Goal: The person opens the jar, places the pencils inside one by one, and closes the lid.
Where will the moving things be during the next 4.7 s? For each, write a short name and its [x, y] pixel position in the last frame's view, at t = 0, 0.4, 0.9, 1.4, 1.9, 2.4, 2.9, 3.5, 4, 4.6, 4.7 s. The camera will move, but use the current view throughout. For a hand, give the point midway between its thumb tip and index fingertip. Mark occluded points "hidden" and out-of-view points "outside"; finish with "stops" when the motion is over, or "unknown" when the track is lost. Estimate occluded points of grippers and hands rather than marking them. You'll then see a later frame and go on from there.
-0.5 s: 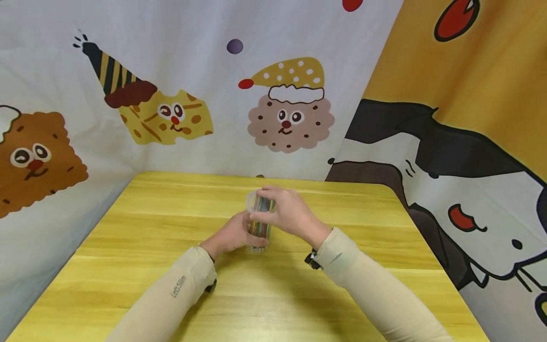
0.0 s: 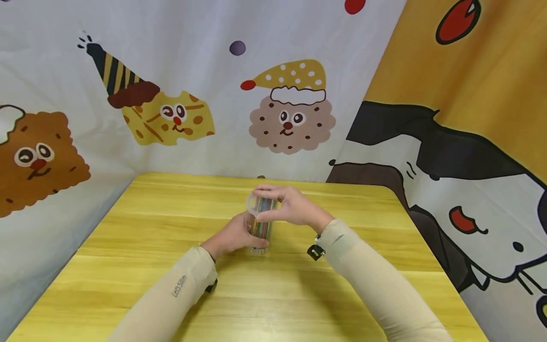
right hand: [255, 206] [253, 204] [256, 205] [248, 205] [245, 197] [258, 205] [256, 206] [253, 202] stops

